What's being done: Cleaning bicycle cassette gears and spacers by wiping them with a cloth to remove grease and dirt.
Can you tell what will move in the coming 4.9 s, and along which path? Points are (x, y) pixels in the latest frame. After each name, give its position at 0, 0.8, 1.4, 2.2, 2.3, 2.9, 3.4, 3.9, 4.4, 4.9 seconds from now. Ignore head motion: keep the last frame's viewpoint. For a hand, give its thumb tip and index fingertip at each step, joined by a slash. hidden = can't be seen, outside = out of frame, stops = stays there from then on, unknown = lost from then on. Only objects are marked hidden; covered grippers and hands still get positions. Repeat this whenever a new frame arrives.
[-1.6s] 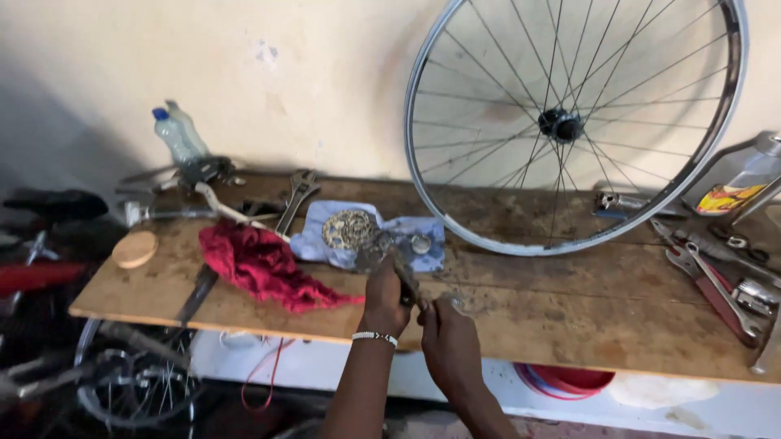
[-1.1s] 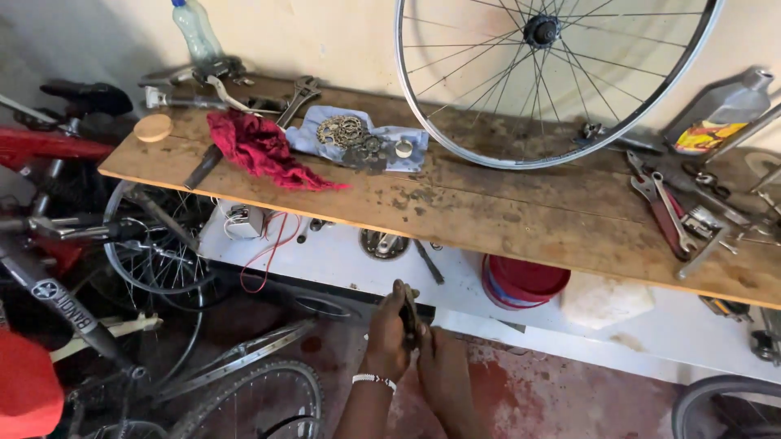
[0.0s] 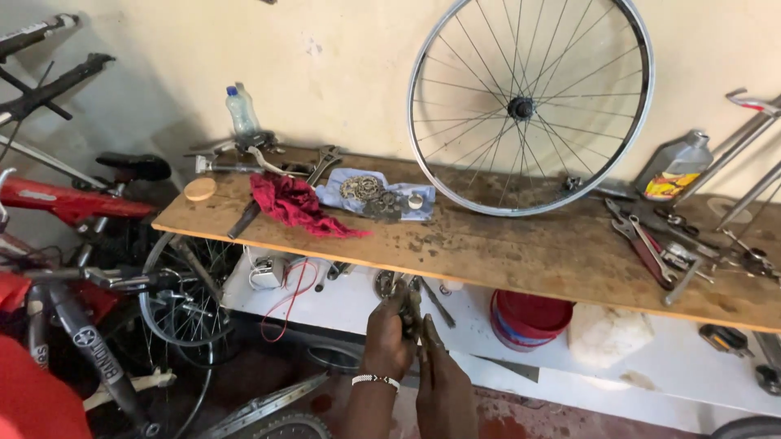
yellow-handled toothbrush: (422, 341) (380, 204) (363, 176) (349, 163) (350, 165) (353, 171) (352, 183) (354, 180) (358, 185) (363, 186)
small dark cassette sprocket: (410, 313) (374, 196) hidden hidden hidden hidden (353, 180) (350, 177) (357, 177) (356, 172)
left hand: (403, 280)/(407, 301) (373, 187)/(378, 187) (364, 188)/(375, 197) (360, 173)/(367, 187) (358, 168)/(361, 184) (354, 158)/(355, 167) (355, 160)/(355, 164) (337, 157)/(352, 163) (352, 160)/(363, 161) (348, 151)/(353, 161)
right hand: (422, 355)/(427, 316) (379, 224)/(380, 191) (350, 182)/(355, 189) (337, 167)/(339, 181) (338, 180)/(340, 186) (345, 182)/(352, 166) (354, 188)/(353, 195) (350, 188)/(357, 183) (363, 190)/(361, 201) (367, 191)/(365, 203)

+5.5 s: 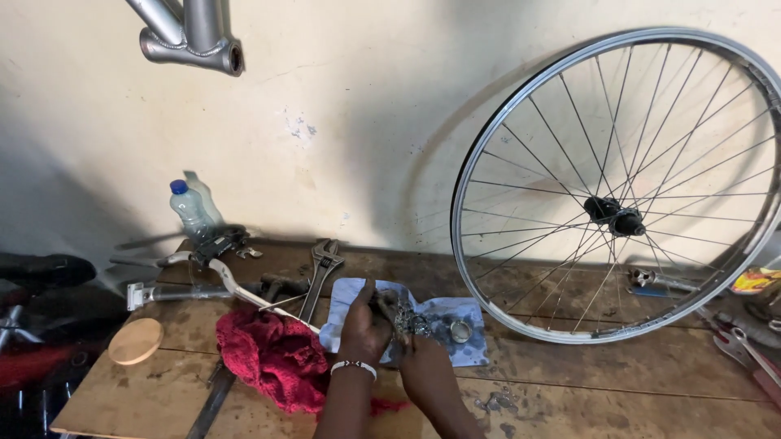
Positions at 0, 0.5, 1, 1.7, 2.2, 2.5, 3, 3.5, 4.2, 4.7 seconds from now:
yellow-handled toothbrush: (400, 333) (409, 325) (394, 333) (404, 319) (400, 330) (398, 329) (398, 333) (397, 321) stops
small dark cassette sprocket: (382, 307) (396, 305) (386, 306) (394, 308) (395, 305) (394, 304) (394, 303) (394, 300) (391, 293) (392, 292)
left hand: (374, 280)/(373, 288) (391, 283)/(399, 289) (384, 279)/(379, 290) (388, 279)/(400, 289) (360, 259)/(404, 289) (358, 265)/(386, 272) (361, 268)/(390, 280) (365, 262)/(398, 303) (384, 256)/(396, 273) (383, 257)/(391, 270)
right hand: (409, 357)/(406, 367) (406, 346)/(411, 346) (400, 368)/(399, 366) (404, 331)/(404, 347) (398, 361)/(400, 353) (391, 335)/(395, 363) (392, 329)/(403, 354) (396, 329)/(404, 336) (399, 315)/(401, 345) (406, 316)/(401, 348)

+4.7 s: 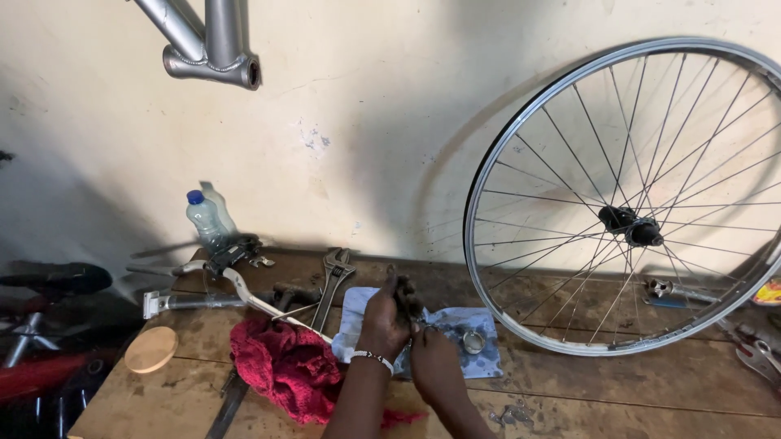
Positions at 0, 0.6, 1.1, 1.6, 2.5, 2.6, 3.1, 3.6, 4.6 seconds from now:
yellow-handled toothbrush: (414, 327) (418, 326) (427, 322) (423, 343) (422, 330) (419, 338) (421, 343) (411, 331) (423, 338)
left hand: (393, 266)/(402, 279) (409, 279)/(410, 284) (404, 277)/(416, 290) (399, 284)/(409, 287) (407, 282)/(410, 292) (401, 282)/(400, 290) (399, 295)/(402, 279) (393, 275)/(398, 271) (409, 282)/(412, 288)
right hand: (417, 326)/(413, 358) (423, 327)/(415, 355) (425, 327)/(425, 351) (425, 345)/(428, 377) (421, 327)/(425, 364) (418, 336)/(430, 374) (418, 344)/(431, 384) (408, 332)/(419, 383) (424, 329)/(428, 371)

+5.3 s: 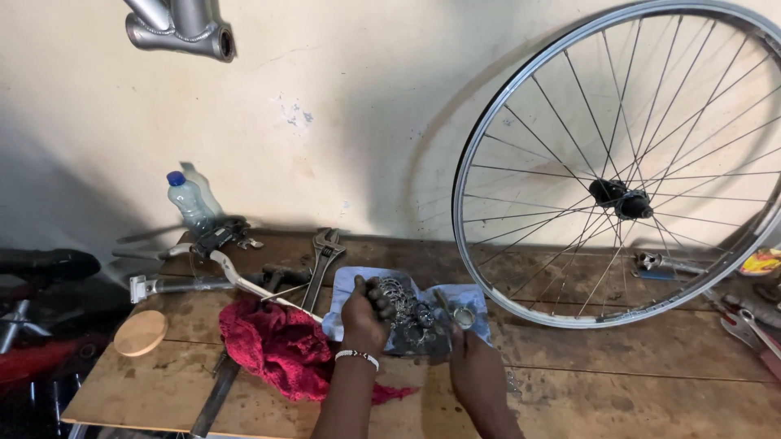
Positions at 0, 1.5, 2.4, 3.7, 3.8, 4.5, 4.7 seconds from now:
red cloth rag: (278, 348) (337, 344) outside (468, 387) (464, 362) (435, 344) (435, 354)
yellow-handled toothbrush: (454, 326) (514, 357) stops
left hand: (358, 276)/(372, 282) (334, 294)/(326, 308) (546, 363)/(526, 313) (386, 314)/(436, 285) (357, 309)/(412, 280) (425, 326)/(427, 301) (436, 341)/(434, 319)
right hand: (454, 326)/(457, 358) (327, 318)/(315, 314) (505, 333)/(481, 344) (473, 290)/(463, 289) (456, 285)/(445, 289) (440, 273)/(423, 284) (432, 278)/(411, 286)

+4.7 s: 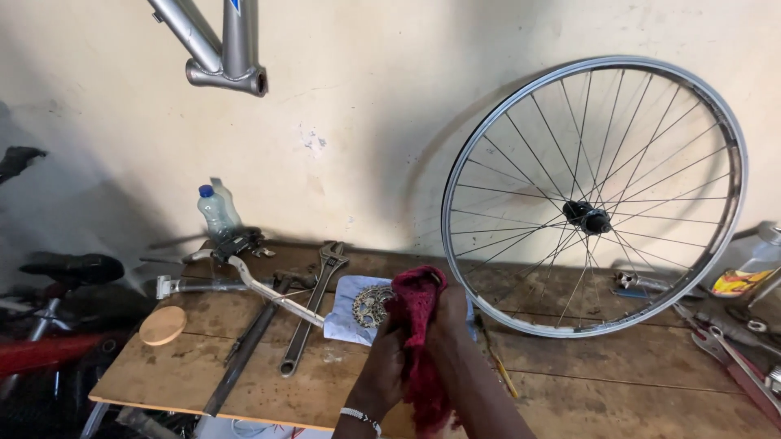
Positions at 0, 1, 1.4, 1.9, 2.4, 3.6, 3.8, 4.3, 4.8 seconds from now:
red cloth rag: (422, 335) (435, 320) (424, 329) (394, 304) (411, 325) (431, 331) (439, 322) (451, 302) (451, 294)
left hand: (425, 330)/(423, 311) (355, 288)/(427, 263) (379, 287)/(401, 272) (397, 276)/(431, 276) (427, 306)/(406, 241) (395, 276)/(458, 275) (387, 276)/(451, 270) (393, 280)/(443, 263) (383, 274)/(407, 244)
right hand: (421, 273)/(404, 278) (450, 244)/(438, 269) (454, 258)/(442, 270) (443, 231)/(410, 238) (467, 239)/(434, 241) (467, 272)/(457, 257) (473, 267)/(459, 254) (470, 260)/(449, 254) (478, 249)/(451, 250)

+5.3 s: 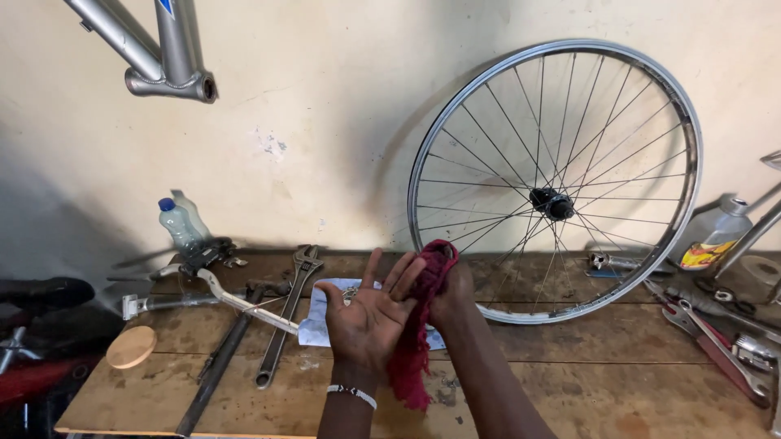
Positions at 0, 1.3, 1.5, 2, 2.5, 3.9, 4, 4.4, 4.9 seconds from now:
red cloth rag: (420, 311) (389, 316) (397, 308) (396, 335) (394, 330) (387, 317) (388, 321) (393, 333) (389, 329)
left hand: (315, 278)/(379, 247) (327, 267)/(373, 254) (332, 272)/(377, 261) (390, 276)/(388, 267) (376, 253)/(386, 256) (370, 257)/(381, 264) (371, 265)/(383, 271) (374, 296)/(386, 296) (375, 296)/(388, 295)
right hand: (441, 233)/(420, 251) (401, 265)/(395, 291) (421, 241)/(399, 275) (425, 247)/(408, 266) (399, 256)/(392, 270) (357, 303)/(365, 281) (363, 298)/(373, 295) (382, 306)/(391, 311) (392, 295)/(399, 306)

